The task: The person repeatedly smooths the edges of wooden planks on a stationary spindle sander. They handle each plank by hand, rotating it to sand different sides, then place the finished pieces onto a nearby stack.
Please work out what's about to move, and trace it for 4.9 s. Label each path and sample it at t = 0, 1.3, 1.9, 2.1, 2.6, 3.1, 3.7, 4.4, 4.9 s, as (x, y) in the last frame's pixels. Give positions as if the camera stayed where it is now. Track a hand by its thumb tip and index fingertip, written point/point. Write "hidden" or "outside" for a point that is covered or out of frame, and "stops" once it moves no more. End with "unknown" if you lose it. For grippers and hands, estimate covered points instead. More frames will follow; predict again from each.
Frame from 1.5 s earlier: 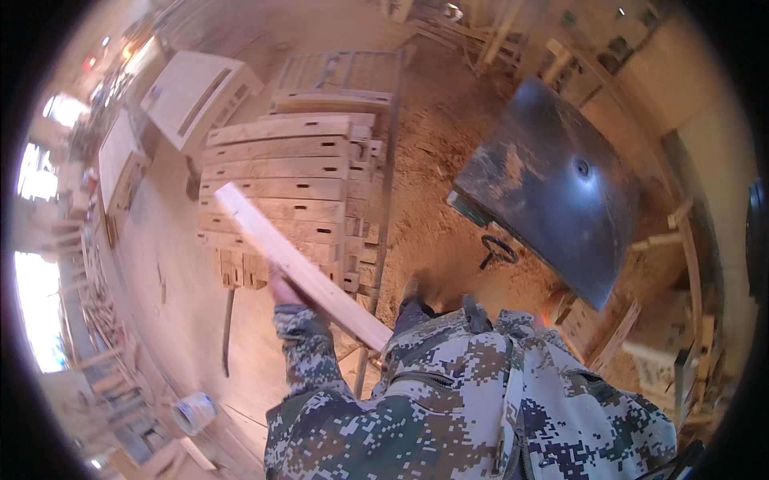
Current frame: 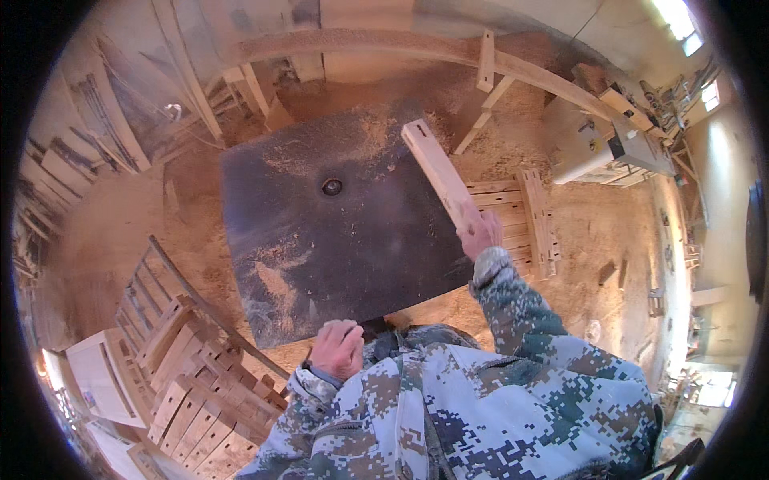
slotted wooden plank: (454, 196) (463, 185) (387, 279) (435, 233) (452, 220) (416, 234) (412, 234) (406, 244) (396, 250)
left hand: (361, 340)/(364, 330) (334, 281)/(339, 268) (341, 310)/(351, 296) (338, 313)/(348, 299) (359, 314)/(367, 298) (408, 270)/(419, 252) (413, 234)/(414, 215) (406, 237)/(405, 216) (403, 235)/(405, 218)
right hand: (461, 234)/(460, 204) (467, 210)/(478, 180) (407, 301)/(395, 275) (437, 272)/(436, 245) (468, 254)/(467, 234) (443, 289)/(457, 259) (449, 293)/(455, 263) (445, 300)/(453, 269) (442, 303)/(451, 276)

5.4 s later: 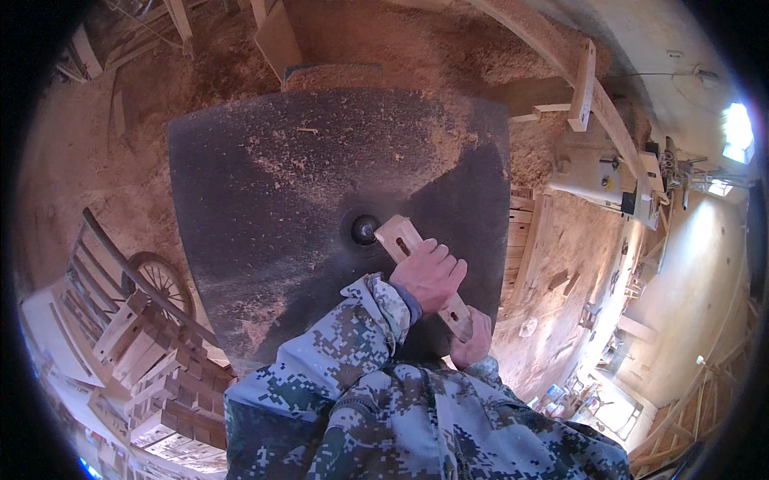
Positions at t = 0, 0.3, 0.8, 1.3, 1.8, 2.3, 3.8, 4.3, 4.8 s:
slotted wooden plank: (428, 276) (425, 280) (411, 293) (395, 300) (406, 325) (398, 312) (357, 288) (307, 293) (304, 298)
left hand: (445, 289)/(454, 269) (444, 287)/(449, 273) (431, 293)/(438, 278) (413, 296)/(422, 283) (321, 269)/(304, 243) (290, 222)/(271, 205) (166, 192)/(145, 192) (125, 255)/(122, 247) (121, 281)/(130, 278)
right hand: (454, 332)/(465, 307) (447, 340)/(458, 312) (440, 344)/(452, 317) (432, 346)/(445, 319) (461, 372)/(473, 354) (461, 363)/(472, 342) (474, 311)/(487, 284) (448, 284)/(461, 248) (446, 275)/(456, 238)

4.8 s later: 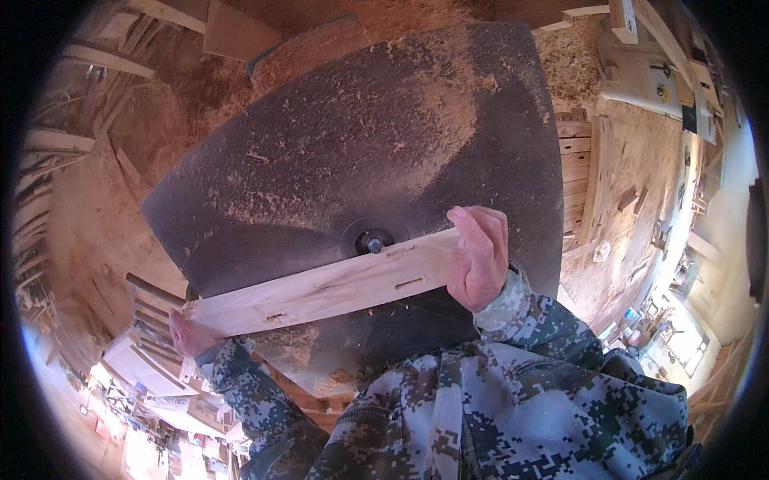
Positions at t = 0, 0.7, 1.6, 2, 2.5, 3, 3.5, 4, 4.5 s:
slotted wooden plank: (322, 292) (326, 299) (315, 315) (302, 325) (342, 309) (464, 224) (547, 183) (488, 241) (479, 210)
left hand: (171, 313)/(181, 306) (186, 331)/(194, 323) (204, 355)/(209, 351) (215, 377)/(221, 365) (225, 404)/(202, 373) (393, 319)/(377, 286) (434, 315)/(435, 284) (489, 284)/(501, 270) (497, 201)/(489, 198)
right hand: (463, 245)/(455, 209) (463, 248)/(456, 215) (404, 259)/(389, 238) (383, 272)/(364, 256) (461, 259)/(451, 240) (456, 222)/(444, 210) (505, 247)/(529, 217) (511, 289)/(525, 265) (520, 258)/(529, 230)

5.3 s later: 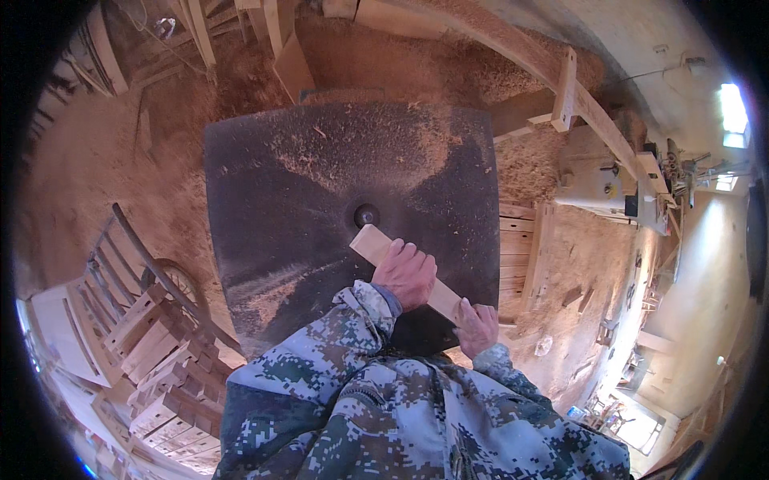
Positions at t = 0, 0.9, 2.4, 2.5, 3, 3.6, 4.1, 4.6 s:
slotted wooden plank: (415, 280) (434, 261) (430, 267) (423, 270) (427, 278) (430, 264) (415, 277) (409, 316)
left hand: (433, 272)/(429, 270) (455, 256)/(450, 254) (438, 263)/(439, 255) (433, 267)/(434, 256) (439, 276)/(445, 263) (440, 259)/(439, 253) (421, 270)/(427, 257) (356, 317)/(356, 302)
right hand: (457, 332)/(463, 301) (464, 316)/(475, 293) (461, 320)/(470, 298) (460, 321)/(469, 298) (464, 336)/(475, 302) (461, 320)/(471, 296) (456, 323)/(465, 297) (471, 347)/(481, 320)

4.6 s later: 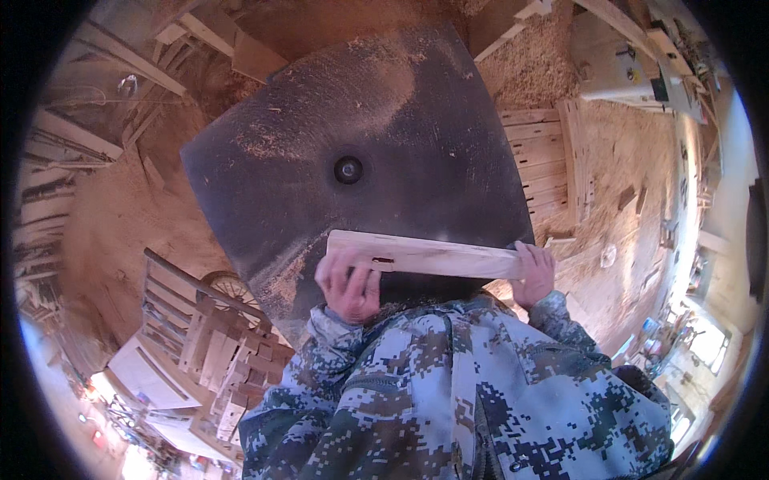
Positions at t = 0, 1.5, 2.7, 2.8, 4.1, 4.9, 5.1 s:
slotted wooden plank: (433, 257) (431, 242) (426, 208) (427, 209) (421, 250) (418, 225) (419, 224)
left hand: (374, 272)/(366, 257) (319, 199)/(298, 187) (285, 199)/(267, 194) (285, 199)/(267, 195) (318, 198)/(301, 184) (283, 200)/(266, 189) (286, 193)/(264, 193)
right hand: (515, 276)/(519, 244) (534, 275)/(533, 281) (539, 209)/(539, 210) (538, 211)/(538, 211) (528, 287)/(525, 289) (537, 236)/(535, 234) (534, 232)/(533, 229)

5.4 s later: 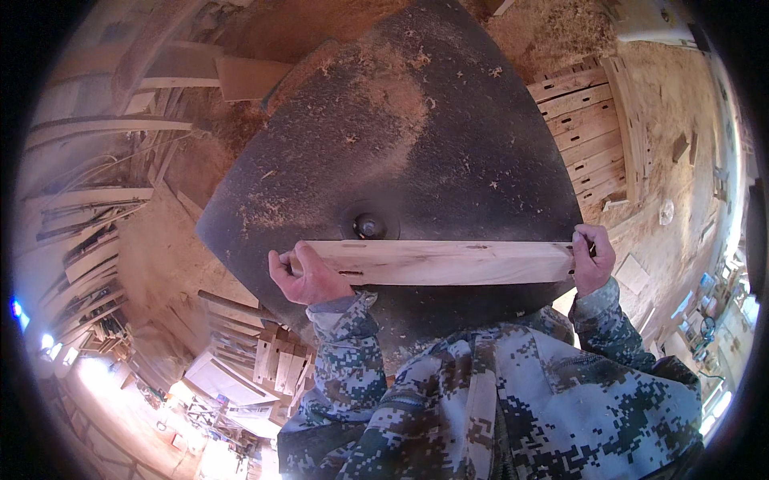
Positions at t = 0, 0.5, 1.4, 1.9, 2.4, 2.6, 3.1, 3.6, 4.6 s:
slotted wooden plank: (439, 262) (438, 260) (430, 265) (399, 270) (391, 273) (388, 274) (381, 285) (375, 286) (358, 304)
left hand: (300, 244)/(273, 254) (296, 241)/(271, 248) (283, 251)/(258, 258) (249, 276)/(238, 276) (247, 286)/(237, 287) (247, 288)/(236, 292) (246, 302)/(239, 302) (242, 304)/(235, 304) (245, 335)/(235, 333)
right hand: (577, 238)/(577, 230) (587, 232)/(586, 224) (585, 236)/(587, 224) (552, 221)/(555, 203) (538, 212)/(543, 189) (536, 210)/(541, 186) (522, 224)/(526, 196) (524, 219)/(531, 191) (471, 227)/(452, 189)

